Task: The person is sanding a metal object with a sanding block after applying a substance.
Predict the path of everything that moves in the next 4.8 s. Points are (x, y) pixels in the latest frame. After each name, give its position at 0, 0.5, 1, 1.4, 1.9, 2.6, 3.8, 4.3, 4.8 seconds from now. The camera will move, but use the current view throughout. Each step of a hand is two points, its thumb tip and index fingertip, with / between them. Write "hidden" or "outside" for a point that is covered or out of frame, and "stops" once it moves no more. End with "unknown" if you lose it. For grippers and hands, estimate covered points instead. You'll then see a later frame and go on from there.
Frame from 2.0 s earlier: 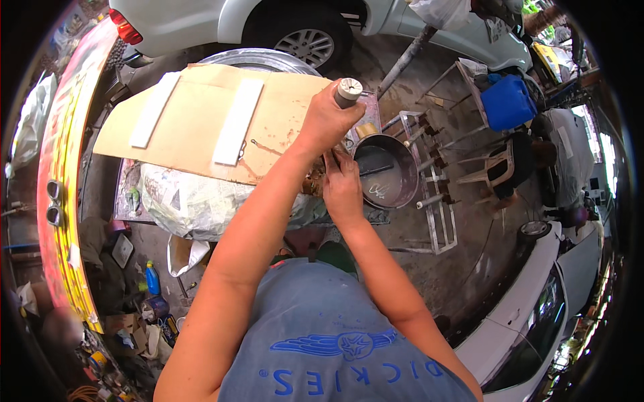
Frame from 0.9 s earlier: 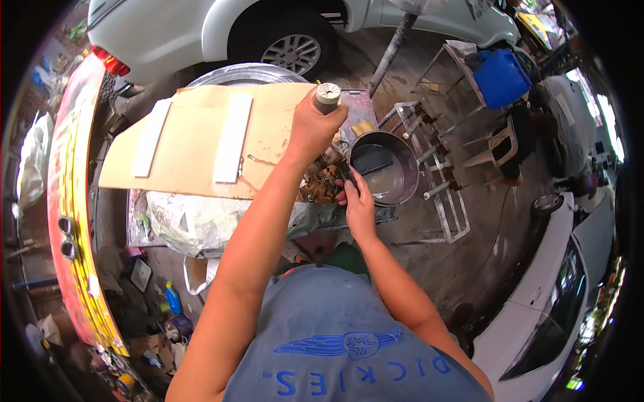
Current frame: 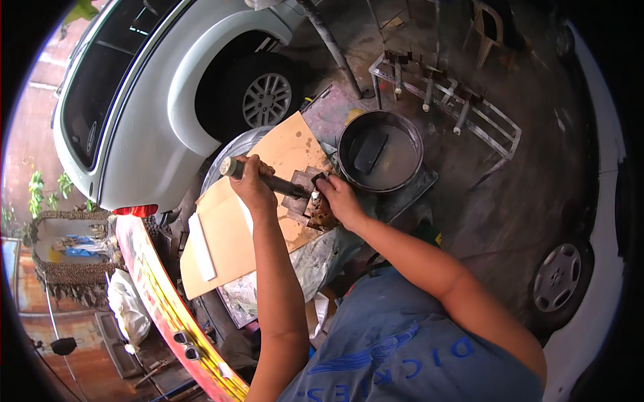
rusty metal bracket with pipe shaft: (289, 189) (287, 190) (292, 190) (303, 192) (306, 193) (309, 192) (300, 181) (294, 177) (290, 177)
black piece of sandpaper: (319, 181) (316, 186) (314, 203) (326, 204) (330, 202) (325, 200) (372, 166) (378, 164) (378, 157)
left hand: (255, 155)/(248, 160) (251, 158)/(243, 162) (273, 156)/(269, 165) (290, 157)/(284, 164) (295, 158)/(287, 165) (297, 159)/(290, 165) (309, 196)/(298, 176) (302, 183)/(294, 162) (285, 166)/(268, 144)
right hand: (317, 184)/(317, 194) (314, 186)/(312, 196) (324, 211)/(320, 199) (335, 220)/(318, 208) (343, 219)/(321, 204) (337, 215)/(316, 204) (375, 172)/(378, 161) (377, 171)/(380, 160) (366, 152)/(363, 155)

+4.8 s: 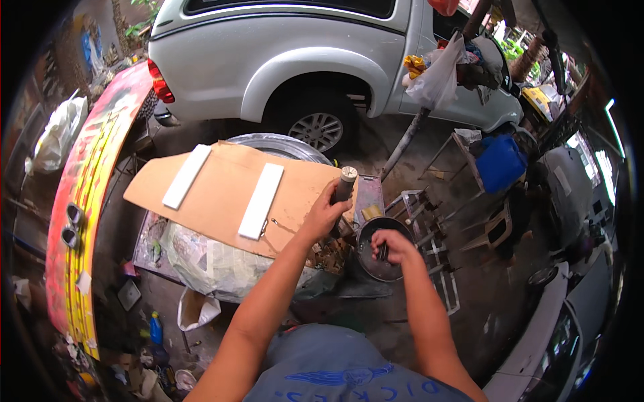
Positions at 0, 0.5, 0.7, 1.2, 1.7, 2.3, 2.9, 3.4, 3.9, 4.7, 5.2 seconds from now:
rusty metal bracket with pipe shaft: (340, 213) (338, 226) (333, 231) (329, 222) (331, 220) (333, 227) (344, 233) (327, 221) (297, 244) (296, 242) (275, 238)
black piece of sandpaper: (382, 251) (340, 195) (341, 208) (361, 258) (378, 234) (347, 210) (362, 248) (367, 252) (374, 253) (371, 258) (366, 255)
left hand: (349, 205)/(346, 180) (352, 200)/(347, 191) (344, 219)/(342, 210) (336, 221)/(324, 213) (317, 183)/(331, 178) (335, 231)/(341, 215) (348, 237)/(343, 219) (338, 214)/(329, 203) (298, 226)/(287, 229) (296, 222)/(285, 227) (260, 214)/(260, 217)
right hand: (378, 242)/(374, 242) (353, 193)/(339, 184) (356, 207)/(341, 198) (360, 257)/(355, 256) (369, 221)/(368, 228) (360, 212)/(350, 208) (368, 255)/(371, 249) (367, 257)/(372, 252) (373, 257)/(377, 247) (373, 259)/(374, 256) (370, 258)/(372, 255)

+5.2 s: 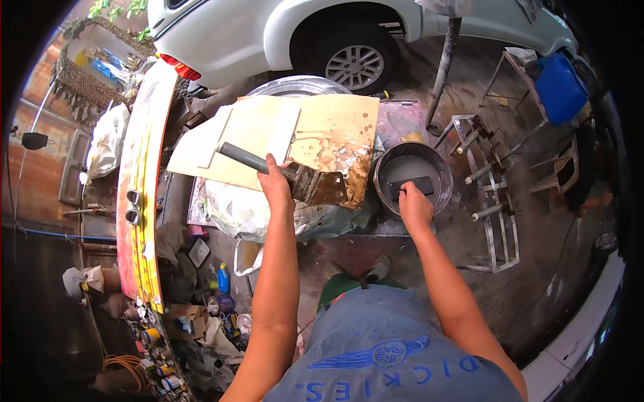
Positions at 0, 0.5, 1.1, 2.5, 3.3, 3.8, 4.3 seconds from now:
rusty metal bracket with pipe shaft: (290, 176) (331, 168) (352, 175) (325, 174) (321, 170) (335, 178) (344, 166)
black piece of sandpaper: (399, 189) (401, 193) (400, 192) (396, 190) (383, 154) (357, 132) (389, 140)
left hand: (269, 155)/(275, 158) (333, 163)/(327, 158) (358, 177)/(348, 167) (282, 149)/(297, 148) (282, 165)/(300, 167) (328, 197)/(338, 201) (361, 178)/(322, 149)
right hand: (403, 193)/(407, 189) (406, 193)/(409, 188) (406, 193)/(409, 188) (403, 194)/(402, 193) (373, 155)/(375, 152) (352, 140)/(353, 137) (379, 145)/(384, 141)

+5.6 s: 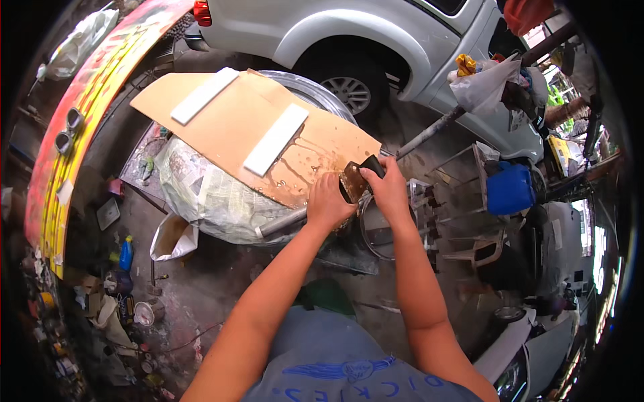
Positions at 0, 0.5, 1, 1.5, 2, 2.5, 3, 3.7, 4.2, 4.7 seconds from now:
rusty metal bracket with pipe shaft: (347, 189) (348, 185) (338, 207) (337, 213) (337, 213) (337, 213) (347, 191) (327, 208) (350, 192) (349, 193)
black piece of sandpaper: (371, 167) (376, 183) (350, 181) (351, 183) (359, 181) (357, 172) (361, 177) (352, 185) (361, 159) (357, 164)
dark rectangular sanding block: (374, 232) (374, 232) (374, 232) (389, 221) (366, 177) (357, 169) hidden hidden hidden hidden
left hand: (354, 197)/(337, 176) (354, 200)/(336, 164) (340, 175)/(338, 180) (345, 178)/(343, 176) (344, 181)/(348, 175) (343, 174)/(345, 166) (358, 204)/(338, 168) stops
right hand: (362, 169)/(373, 165) (369, 181)/(371, 181) (382, 205)/(394, 205) (390, 219)/(398, 214) (363, 189)/(377, 179) (347, 183)/(363, 159) (361, 189)/(372, 168) (359, 186)/(366, 171) (355, 172)/(363, 157) (354, 178)/(363, 164)

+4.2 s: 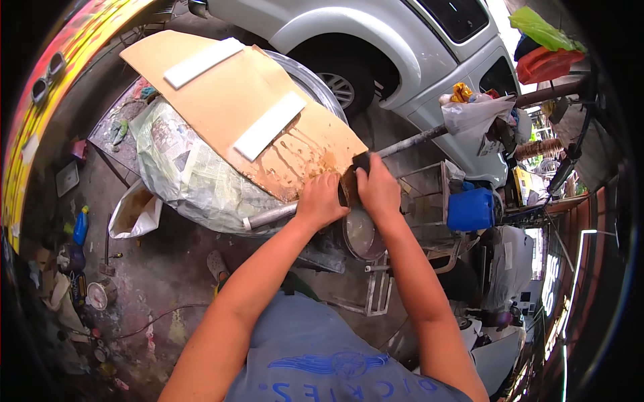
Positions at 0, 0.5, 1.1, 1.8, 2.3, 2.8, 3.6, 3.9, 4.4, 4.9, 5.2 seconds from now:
rusty metal bracket with pipe shaft: (342, 193) (341, 194) (341, 194) (346, 184) (347, 190) (347, 190) (346, 190) (346, 178) (345, 178) (341, 190) (329, 199)
black piece of sandpaper: (361, 163) (356, 167) (357, 184) (350, 195) (369, 172) (366, 166) (363, 174) (345, 189) (346, 192) (352, 180) (342, 173)
right hand: (353, 174)/(363, 161) (351, 180)/(361, 168) (360, 188)/(373, 175) (357, 195)/(368, 185) (365, 184)/(375, 170) (361, 177)/(372, 162) (361, 184)/(372, 171) (355, 188)/(365, 175) (359, 193)/(369, 178) (354, 188)/(365, 174) (349, 176)/(359, 166)

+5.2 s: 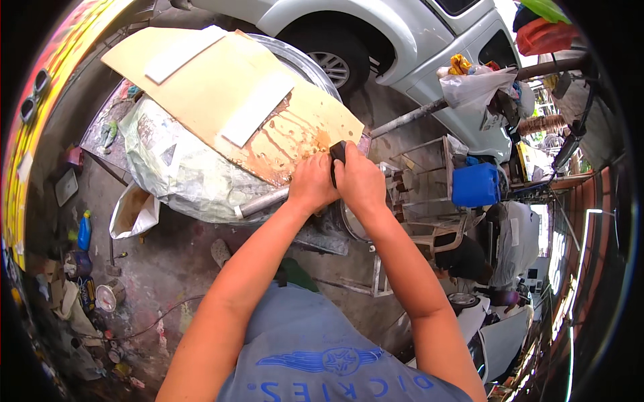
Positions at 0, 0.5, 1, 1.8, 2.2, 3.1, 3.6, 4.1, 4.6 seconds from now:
rusty metal bracket with pipe shaft: (327, 181) (330, 178) (343, 159) (344, 159) (348, 169) (336, 172) (335, 174) (338, 170) (343, 160)
black piece of sandpaper: (338, 153) (341, 164) (344, 172) (344, 173) (372, 154) (345, 145) (345, 150) (348, 167) (341, 174)
right hand: (346, 156)/(356, 144) (348, 162)/(358, 151) (353, 174)/(366, 158) (354, 172)/(365, 158) (362, 169)/(374, 154) (352, 150)/(362, 141) (353, 152)/(362, 139) (358, 171)/(368, 156) (356, 172)/(365, 157)

